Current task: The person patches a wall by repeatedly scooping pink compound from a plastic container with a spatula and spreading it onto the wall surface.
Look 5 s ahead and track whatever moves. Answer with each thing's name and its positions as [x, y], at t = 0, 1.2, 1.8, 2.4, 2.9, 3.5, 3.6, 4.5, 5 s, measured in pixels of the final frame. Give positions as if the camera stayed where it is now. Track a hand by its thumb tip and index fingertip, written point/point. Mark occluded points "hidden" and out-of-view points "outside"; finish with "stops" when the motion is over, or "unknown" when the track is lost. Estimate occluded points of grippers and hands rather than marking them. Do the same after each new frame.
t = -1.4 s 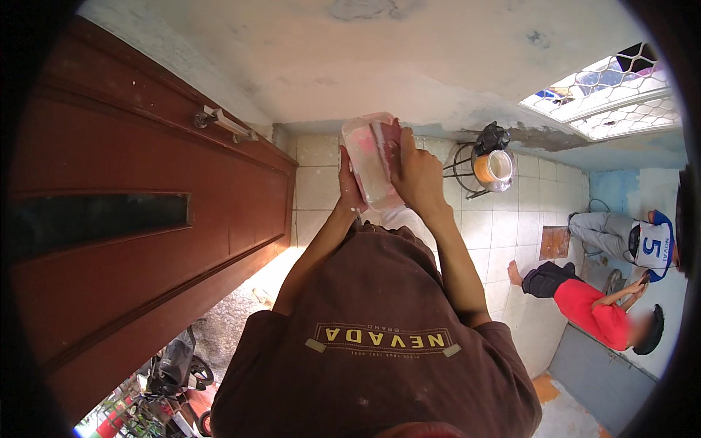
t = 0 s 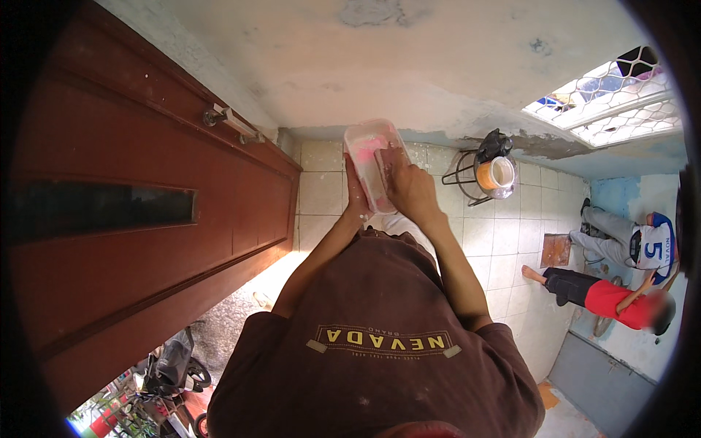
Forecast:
translucent pink plastic container: [371, 164] hidden [398, 139] [417, 121] [401, 158] [383, 166] [383, 162] [359, 157] [366, 158]
red plastic spatula: [389, 166] [387, 167] [419, 125] [468, 120] [432, 108] [431, 97] [426, 108] [431, 77] [429, 92]
right hand: [392, 174]/[400, 156] [394, 172]/[403, 155] [426, 133]/[429, 112] [482, 117]/[472, 110] [440, 107]/[435, 105] [437, 99]/[432, 97] [431, 107]/[427, 105] [441, 78]/[438, 75] [433, 92]/[429, 89]

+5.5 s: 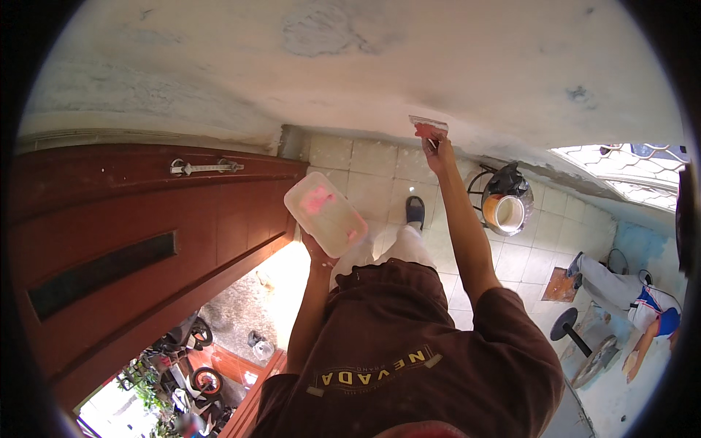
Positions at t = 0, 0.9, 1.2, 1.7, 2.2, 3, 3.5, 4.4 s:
translucent pink plastic container: [325, 215] [312, 218] [307, 213] [304, 212] [308, 210] [313, 216] stops
red plastic spatula: [428, 128] [433, 117] [430, 111] [436, 107] [427, 128] [429, 118] stops
left hand: [302, 216]/[324, 198] [287, 220]/[312, 201] [281, 214]/[308, 197] [279, 215]/[302, 200] [284, 209]/[312, 192] [286, 217]/[309, 200] [287, 218]/[310, 201] [293, 218]/[315, 203]
right hand: [436, 130]/[434, 128] [440, 124]/[434, 120] [441, 117]/[436, 112] [446, 110]/[440, 109] [436, 127]/[433, 124] [441, 122]/[436, 119] [440, 122]/[432, 117] [435, 121]/[429, 118]

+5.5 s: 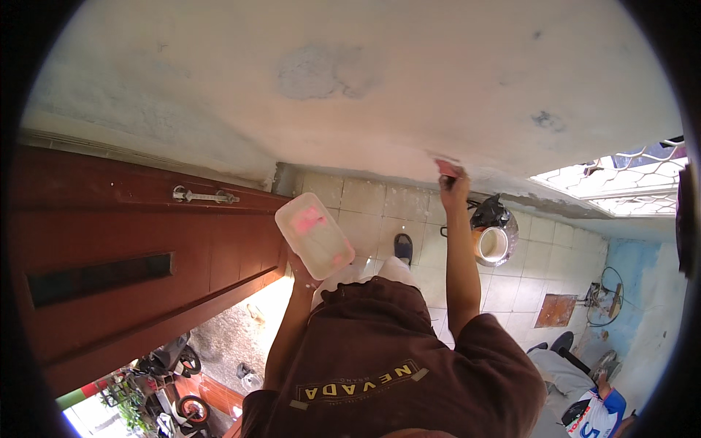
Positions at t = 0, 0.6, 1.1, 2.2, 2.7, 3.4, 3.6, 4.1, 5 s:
translucent pink plastic container: [314, 235] [346, 221] [348, 205] [307, 209] [313, 210] [321, 212] [323, 212] [324, 207] [292, 231]
red plastic spatula: [448, 168] [430, 177] [381, 209] [313, 219] [329, 210] [346, 212] [354, 213] [363, 210] [401, 144]
left hand: [295, 236]/[321, 218] [312, 213]/[346, 200] [316, 194]/[350, 186] [281, 199]/[313, 190] unknown
right hand: [457, 162]/[449, 157] [446, 184]/[442, 181] [391, 216]/[397, 200] [317, 225]/[326, 216] [335, 219]/[342, 205] [353, 212]/[360, 207] [363, 211]/[367, 205] [376, 214]/[372, 205] [405, 145]/[400, 143]

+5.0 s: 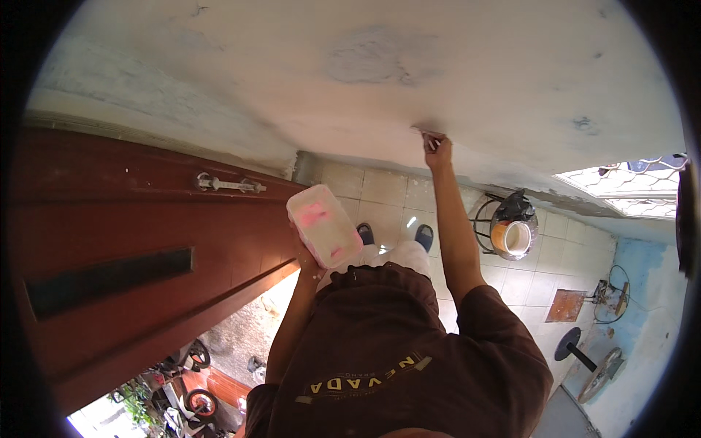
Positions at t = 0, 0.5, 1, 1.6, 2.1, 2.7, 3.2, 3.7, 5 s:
translucent pink plastic container: [325, 226] [316, 215] [313, 215] [308, 217] [306, 220] [306, 221] [304, 221] [315, 217] [407, 186]
red plastic spatula: [430, 135] [421, 154] [421, 149] [434, 136] [434, 137] [430, 135] [438, 133] [447, 130] [460, 196]
left hand: [294, 227]/[318, 213] [287, 209]/[314, 204] [284, 211]/[310, 206] [282, 214]/[305, 203] [281, 219]/[302, 206] [281, 217]/[305, 206] [282, 218]/[303, 206] [299, 219]/[315, 202] [378, 169]/[413, 160]
right hand: [435, 135]/[430, 133] [432, 156]/[426, 153] [432, 150]/[423, 145] [442, 137]/[434, 135] [440, 139]/[433, 135] [443, 140]/[435, 137] [448, 140]/[441, 135] [455, 140]/[450, 136] [470, 199]/[476, 189]

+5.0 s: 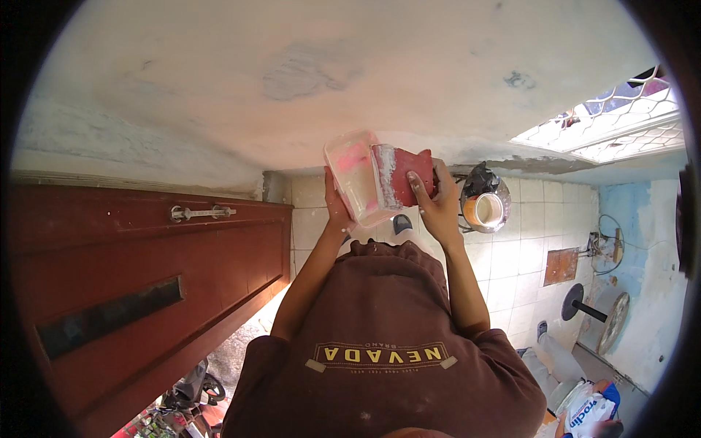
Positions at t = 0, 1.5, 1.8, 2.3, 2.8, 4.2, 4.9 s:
translucent pink plastic container: [358, 178] [411, 188] [401, 187] [327, 237] [286, 252] [272, 236] [278, 238]
red plastic spatula: [402, 176] [456, 177] [458, 173] [395, 168] [354, 126] [358, 153] [368, 140]
left hand: [327, 168]/[360, 154] [381, 181]/[399, 160] [371, 186]/[393, 166] [304, 249]/[320, 225] [262, 264]/[280, 245] [249, 237]/[265, 223] [257, 236]/[274, 225]
right hand: [411, 177]/[417, 167] [468, 169]/[459, 163] [470, 170]/[455, 164] [405, 169]/[400, 167] [362, 121]/[354, 117] [365, 159]/[363, 156] [383, 135]/[378, 134]

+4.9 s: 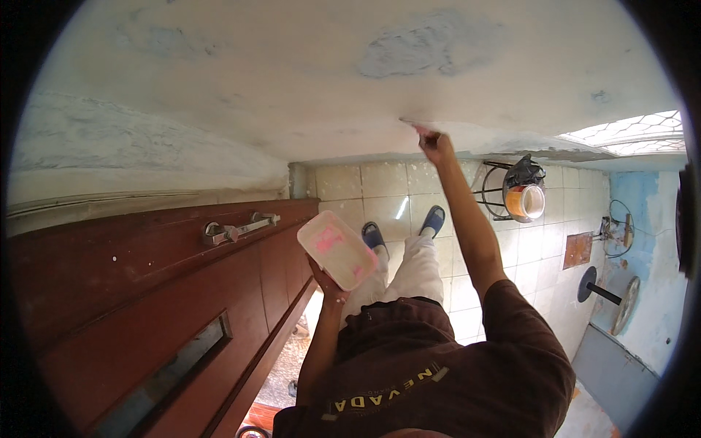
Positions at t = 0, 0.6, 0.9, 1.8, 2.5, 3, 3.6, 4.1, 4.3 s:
red plastic spatula: [419, 129] [434, 131] [388, 122] [441, 138] [414, 146] [344, 143] [399, 134] stops
right hand: [436, 125]/[431, 123] [438, 129]/[439, 125] [398, 132]/[398, 128] [437, 138]/[438, 135] [422, 142]/[417, 140] [357, 153]/[351, 148] [407, 136]/[406, 136] stops

